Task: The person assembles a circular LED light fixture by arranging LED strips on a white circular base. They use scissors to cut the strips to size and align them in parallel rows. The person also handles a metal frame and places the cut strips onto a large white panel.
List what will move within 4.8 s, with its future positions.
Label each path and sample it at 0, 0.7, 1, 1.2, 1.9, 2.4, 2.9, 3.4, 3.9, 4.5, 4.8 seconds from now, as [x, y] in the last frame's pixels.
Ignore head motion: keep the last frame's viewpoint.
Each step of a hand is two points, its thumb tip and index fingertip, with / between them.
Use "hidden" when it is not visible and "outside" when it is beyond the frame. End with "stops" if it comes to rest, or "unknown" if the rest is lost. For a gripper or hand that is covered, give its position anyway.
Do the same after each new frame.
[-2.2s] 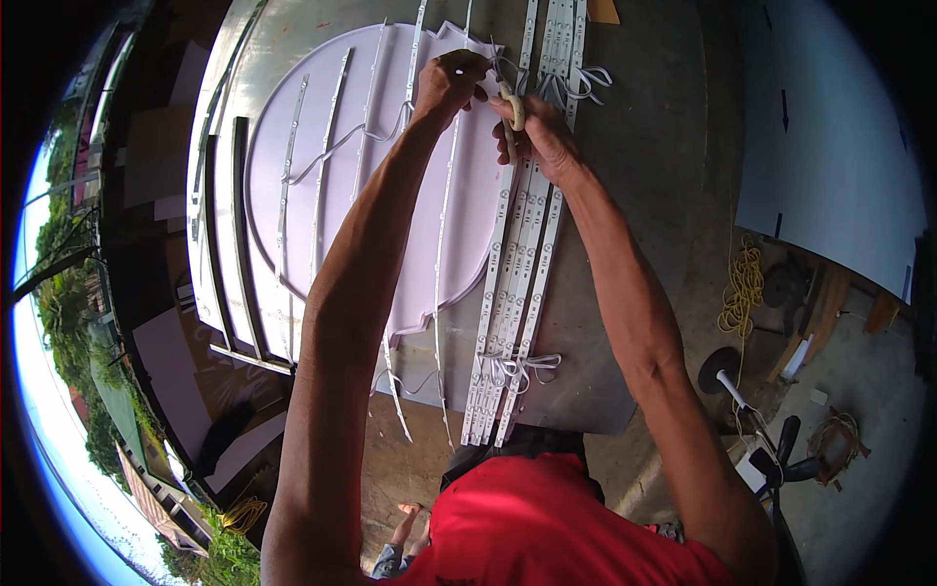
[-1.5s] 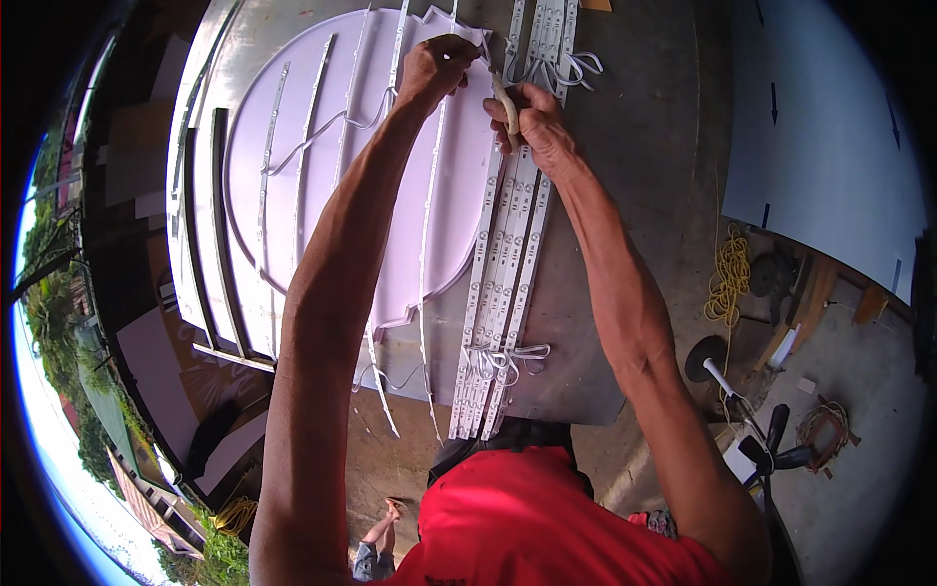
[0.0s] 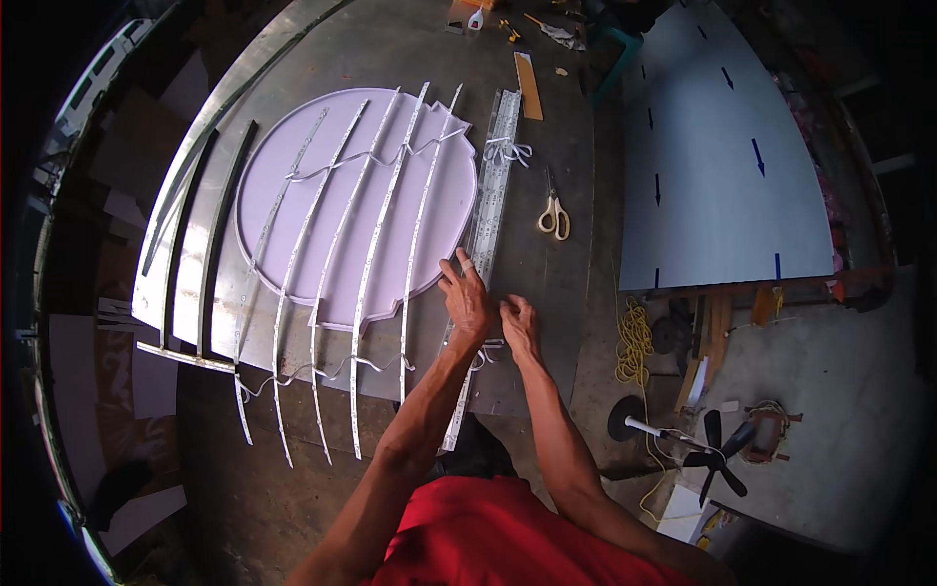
tied bundle of LED strips: [483, 249] [496, 318] [503, 336] [507, 344] [531, 392] [579, 434] [661, 428] [760, 353] [827, 310] [841, 223] [838, 193]
left hand: [492, 298]/[457, 252] [504, 337]/[472, 304] [507, 356]/[479, 323] [512, 357]/[495, 350] [490, 335]/[503, 352] [509, 317]/[557, 312] [632, 312]/[662, 316] [763, 269]/[768, 281] [829, 239]/[833, 253] [835, 171]/[838, 181] [830, 149]/[834, 156]
right hand: [499, 301]/[507, 298] [479, 422]/[507, 420] [491, 448]/[490, 438] [505, 457]/[493, 442] [522, 476]/[508, 466] [562, 538]/[556, 527] [613, 525]/[610, 506] [674, 491]/[687, 465] [754, 410]/[766, 395] [820, 285]/[824, 283] [833, 238]/[837, 236]

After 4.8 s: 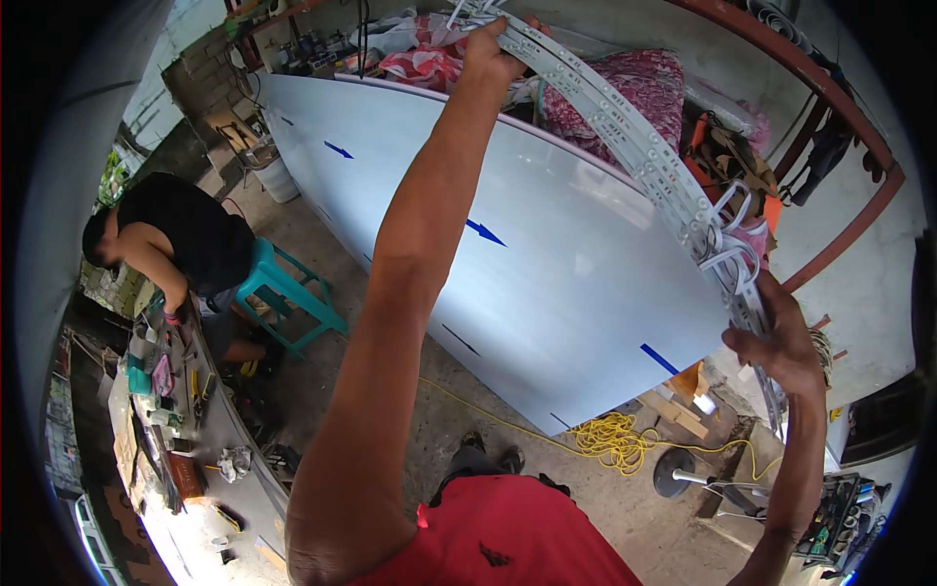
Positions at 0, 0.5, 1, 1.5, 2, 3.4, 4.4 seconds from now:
tied bundle of LED strips: [637, 139] [571, 47] [576, 50] [550, 39] [651, 91] hidden hidden
left hand: [501, 24]/[520, 21] outside [490, 27]/[508, 31] [470, 26]/[475, 34] [548, 247]/[555, 242] [657, 563]/[653, 557] outside
right hand: [730, 340]/[729, 274] [687, 159]/[687, 112] [700, 119]/[694, 88] [687, 106]/[685, 67] [599, 231]/[621, 220] outside outside

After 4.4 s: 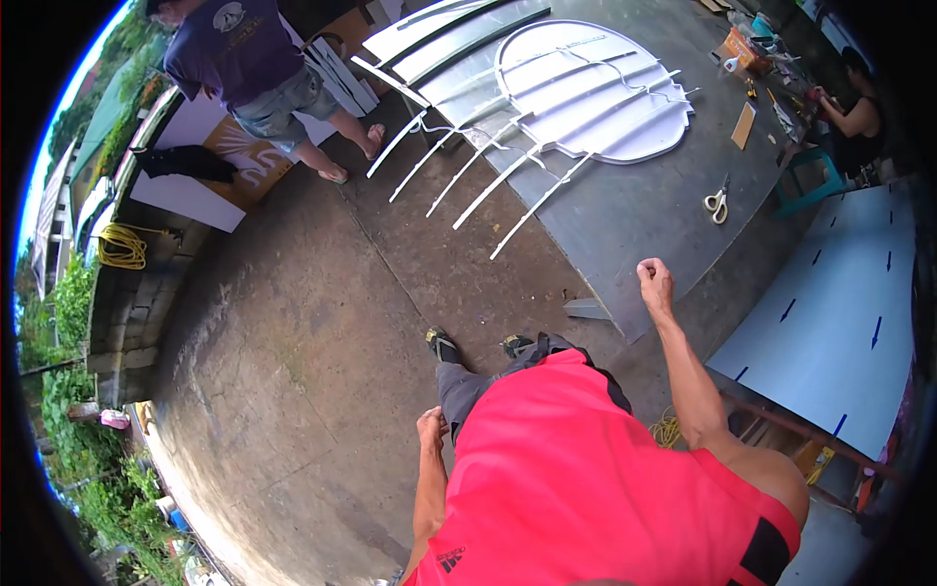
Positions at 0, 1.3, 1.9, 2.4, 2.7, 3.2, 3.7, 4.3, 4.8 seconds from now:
white LED strip: [512, 66] [512, 66] [512, 66] [512, 66] [512, 66] [537, 65] [536, 50] [527, 49] [519, 42]
white LED strip: [589, 157] [589, 157] [589, 157] [613, 157] [614, 164] [620, 139] stops
left hand: [441, 405]/[446, 406] [426, 87]/[433, 101] [393, 75]/[397, 88] [434, 94]/[435, 93] [484, 88]/[482, 82] [514, 93]/[509, 90] [510, 82]/[509, 84] [498, 84]/[497, 81] [491, 78]/[490, 74]
right hand: [646, 267]/[649, 266] [424, 154]/[422, 157] [444, 179]/[442, 184] [583, 206]/[585, 216] [579, 201]/[590, 212] [532, 136]/[541, 124] [544, 82]/[552, 71] [555, 73]/[560, 62] [553, 70]/[552, 59]

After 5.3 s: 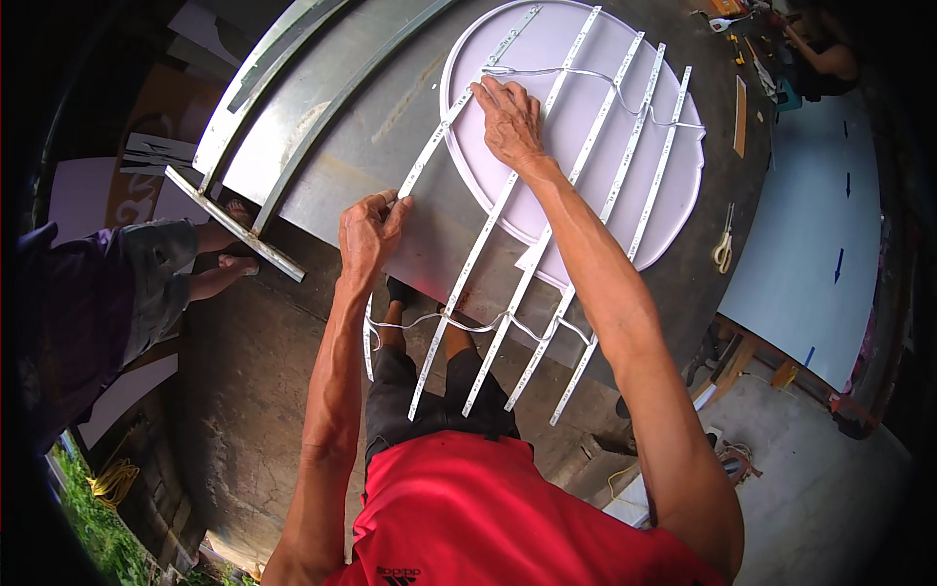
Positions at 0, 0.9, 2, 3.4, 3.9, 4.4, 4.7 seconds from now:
cream-handled scissors: [725, 245] [725, 245] [725, 241] [700, 255] [672, 208] [540, 133] [525, 121]
white LED strip: [466, 100] [476, 79] [479, 73] [464, 72] [467, 75] stops
left hand: [410, 199]/[394, 196] [452, 112]/[442, 129] [455, 105]/[437, 123] [447, 100]/[421, 118] [449, 106]/[420, 124] [446, 104]/[428, 119] [453, 100]/[448, 112]
right hand: [493, 113]/[475, 88] [489, 113]/[474, 86] [716, 252]/[723, 250] [697, 270]/[702, 269] [668, 225]/[656, 217] [545, 129]/[546, 151] [532, 114]/[529, 136]

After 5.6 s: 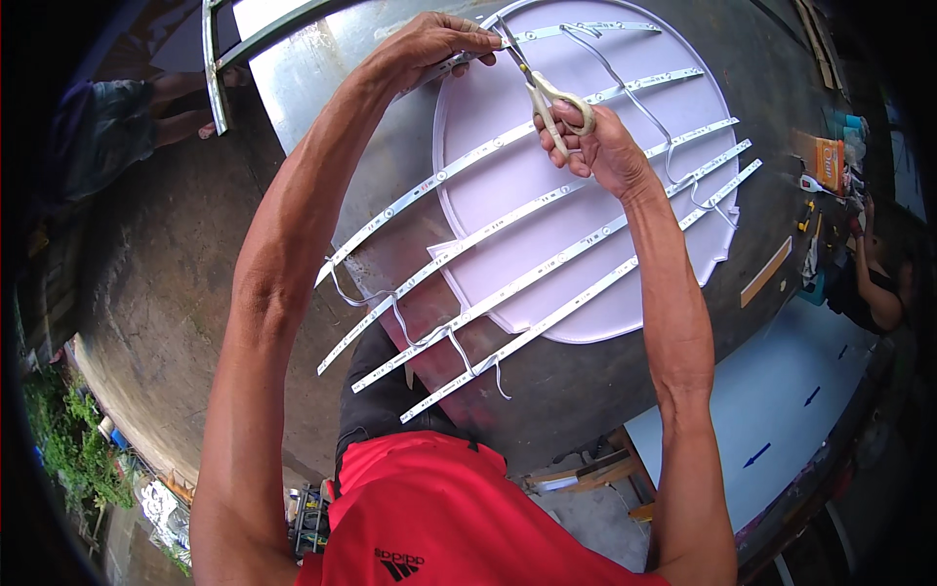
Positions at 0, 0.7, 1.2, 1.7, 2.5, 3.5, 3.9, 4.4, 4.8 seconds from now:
cream-handled scissors: [543, 91] [536, 90] [532, 92] [530, 96] [698, 273] [660, 351] stops
white LED strip: [542, 32] [539, 32] [537, 34] [536, 35] [597, 42] [582, 32] [576, 35] [578, 23] [578, 23]
left hand: [503, 46]/[498, 47] [497, 43]/[492, 50] [486, 43]/[485, 53] [486, 43]/[481, 54] [536, 103]/[537, 63] [469, 60]/[501, 48] [481, 75]/[504, 45] [491, 124]/[499, 62] [483, 134]/[502, 58]
right hand: [560, 101]/[544, 124] [550, 102]/[542, 123] [542, 105]/[539, 127] [536, 112]/[536, 127] [680, 285]/[682, 281] [622, 236]/[629, 218] [483, 125]/[485, 146] [488, 132]/[487, 137] [499, 127]/[492, 135]

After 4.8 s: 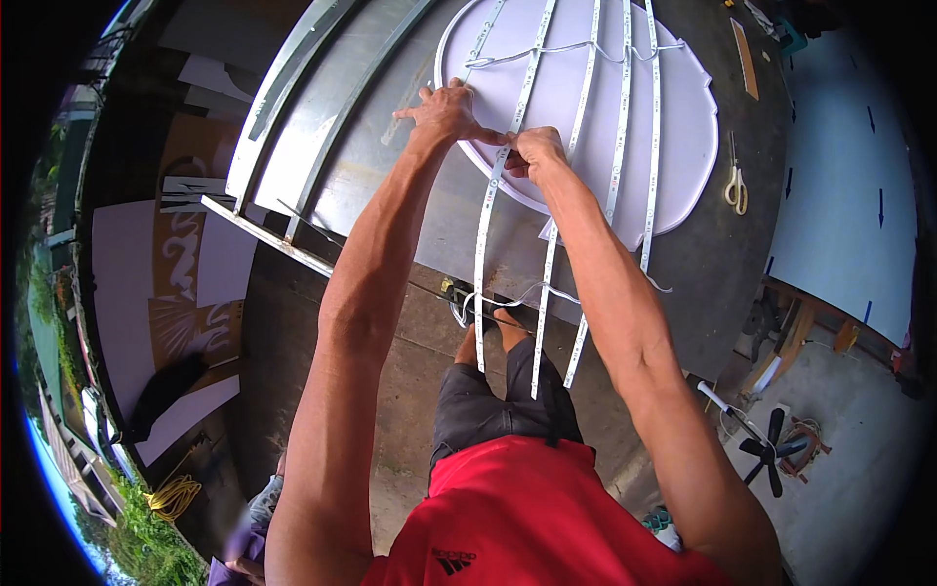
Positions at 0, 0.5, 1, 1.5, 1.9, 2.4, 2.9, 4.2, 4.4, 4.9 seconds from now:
white LED strip: [501, 161] [497, 178] [501, 195] [508, 162] [502, 157] [495, 165] stops
white LED strip: [654, 168] [654, 168] [654, 168] [654, 168] [654, 168] [654, 168] [652, 206] [654, 211] [661, 206] [661, 206]
right hand: [506, 136]/[507, 144] [506, 136]/[510, 152] [482, 268]/[487, 277] [479, 259]/[475, 265] [472, 255]/[468, 260] [580, 240]/[584, 236] [615, 200]/[625, 197] [645, 213]/[664, 212] [616, 184]/[633, 168] [503, 139]/[502, 111]

